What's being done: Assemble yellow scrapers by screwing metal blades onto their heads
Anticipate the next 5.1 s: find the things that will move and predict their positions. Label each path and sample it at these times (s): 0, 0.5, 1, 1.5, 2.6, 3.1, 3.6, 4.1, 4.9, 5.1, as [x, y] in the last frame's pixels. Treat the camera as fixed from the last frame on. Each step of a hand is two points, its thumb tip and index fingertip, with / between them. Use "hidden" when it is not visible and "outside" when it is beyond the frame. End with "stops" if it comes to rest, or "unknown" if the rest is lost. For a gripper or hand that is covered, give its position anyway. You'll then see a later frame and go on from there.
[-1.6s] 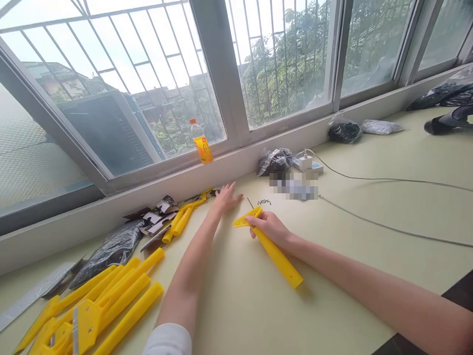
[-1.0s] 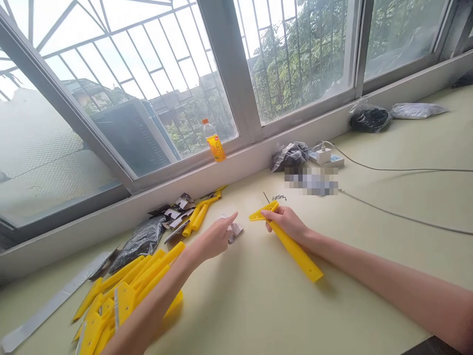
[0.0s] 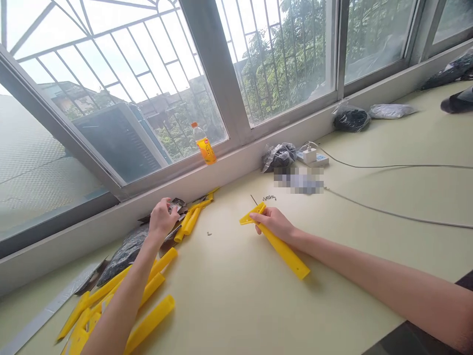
left hand: [177, 207]/[174, 200] [210, 220]/[213, 218] [214, 233]/[213, 240] unknown

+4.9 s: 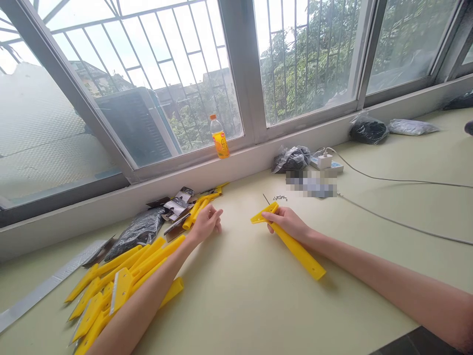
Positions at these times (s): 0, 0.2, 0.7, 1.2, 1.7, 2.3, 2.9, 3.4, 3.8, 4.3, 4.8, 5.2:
left hand: [224, 210]/[216, 216] [222, 208]/[216, 216] [225, 211]/[221, 222] [225, 212]/[219, 220] [232, 218]/[217, 227] [231, 220]/[219, 225] [225, 211]/[227, 210] [230, 218]/[228, 210] [222, 209]/[225, 209] [232, 218]/[236, 214] unknown

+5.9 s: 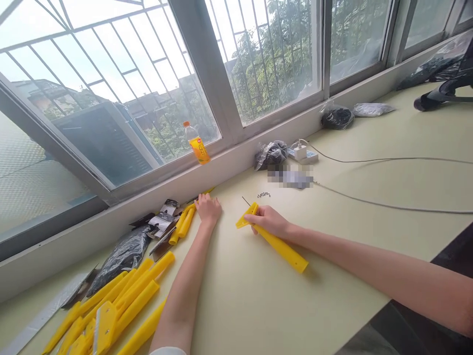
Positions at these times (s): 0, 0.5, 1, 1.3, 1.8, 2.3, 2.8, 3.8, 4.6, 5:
yellow scraper handle: [275, 242] [274, 242] [274, 240] [275, 239] [279, 227] [280, 231] [277, 235] stops
small screwdriver: [248, 203] [247, 204] [249, 203] [250, 201] [252, 197] [253, 197] [245, 205] [249, 215] [250, 216] [252, 219]
yellow scraper cover plate: [208, 192] [211, 193] [228, 209] [229, 208] [232, 214] [222, 220] [240, 217] [241, 221] [244, 222] [244, 225]
left hand: [214, 199]/[210, 197] [217, 198]/[219, 204] [232, 204]/[222, 204] [232, 209]/[228, 206] [238, 214]/[235, 219] [221, 214]/[230, 213] [241, 226]/[239, 224] [240, 226]/[238, 225] [243, 227]/[239, 229] [245, 230]/[245, 238]
right hand: [246, 219]/[255, 229] [246, 221]/[255, 228] [245, 217]/[255, 229] [245, 216]/[255, 227] [249, 213]/[258, 220] [251, 215]/[259, 222] [250, 227]/[251, 227] [250, 235]/[254, 233] [253, 238]/[259, 232] [255, 242]/[260, 236]

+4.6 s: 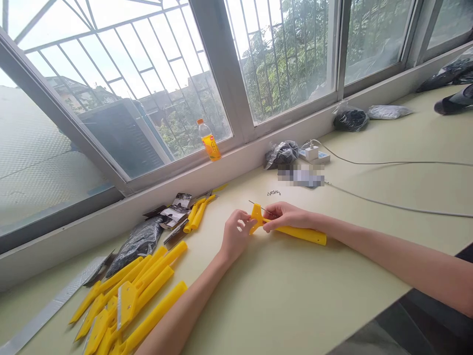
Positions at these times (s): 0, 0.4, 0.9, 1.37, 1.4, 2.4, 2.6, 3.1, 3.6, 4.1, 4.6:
yellow scraper handle: [288, 231] [290, 232] [283, 221] [277, 217] [278, 217] [285, 223] [285, 223] [286, 221] [266, 221] [268, 223] [261, 217]
small screwdriver: [263, 209] [265, 212] [272, 207] [283, 184] [284, 183] [278, 187] [279, 186] [283, 179] [261, 211] stops
yellow scraper cover plate: [256, 215] [257, 218] [254, 214] [249, 214] [250, 216] [277, 243] [278, 243] [277, 241] [257, 226] [260, 227] [256, 219]
left hand: [255, 220]/[250, 222] [257, 223]/[257, 231] [257, 221]/[256, 223] [256, 220]/[255, 224] [256, 221]/[255, 225] [265, 241]/[276, 239] [264, 240]/[276, 239] [262, 239]/[275, 237] [260, 230]/[263, 225] [262, 232]/[263, 226] [258, 226]/[259, 225]
right hand: [266, 230]/[271, 225] [268, 234]/[272, 229] [268, 224]/[281, 221] [278, 189]/[284, 197] [280, 189]/[285, 195] [278, 189]/[279, 191] [278, 190]/[280, 192] [279, 184]/[281, 187] [257, 217]/[261, 220] [260, 219]/[266, 226] [255, 228]/[257, 223]

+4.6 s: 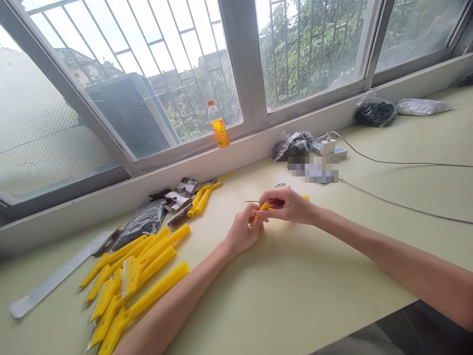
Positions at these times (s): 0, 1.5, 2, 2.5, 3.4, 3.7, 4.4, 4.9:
yellow scraper handle: [268, 207] [279, 211] [270, 201] [272, 203] [265, 209] [264, 208] [259, 202] [254, 198]
small screwdriver: [266, 202] [279, 219] [292, 190] [291, 182] [279, 216] [279, 222] [273, 195] [275, 207]
yellow scraper cover plate: [262, 209] [275, 216] [253, 201] [248, 201] [256, 205] [257, 206] [248, 204] [243, 202]
left hand: [264, 216]/[264, 215] [265, 223]/[275, 215] [260, 210]/[256, 204] [257, 205]/[251, 202] [265, 213]/[258, 209] [268, 216]/[262, 212] [261, 209]/[248, 210] [256, 205]/[243, 209]
right hand: [261, 217]/[263, 213] [270, 221]/[278, 217] [283, 192]/[287, 190] [291, 185]/[289, 183] [272, 205]/[267, 207] [268, 209]/[263, 211] [266, 199]/[265, 201] [273, 209]/[261, 205]

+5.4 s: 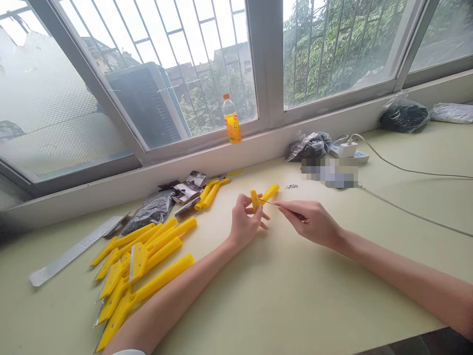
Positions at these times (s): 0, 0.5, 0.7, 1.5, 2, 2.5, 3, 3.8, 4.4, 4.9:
right hand: [284, 211]/[272, 206] [284, 210]/[281, 211] [285, 210]/[291, 214] [283, 205]/[282, 210] [287, 206]/[287, 210] [285, 200]/[289, 212] [285, 204]/[293, 216] [279, 203]/[286, 210] [285, 205]/[274, 202] [282, 202]/[278, 210]

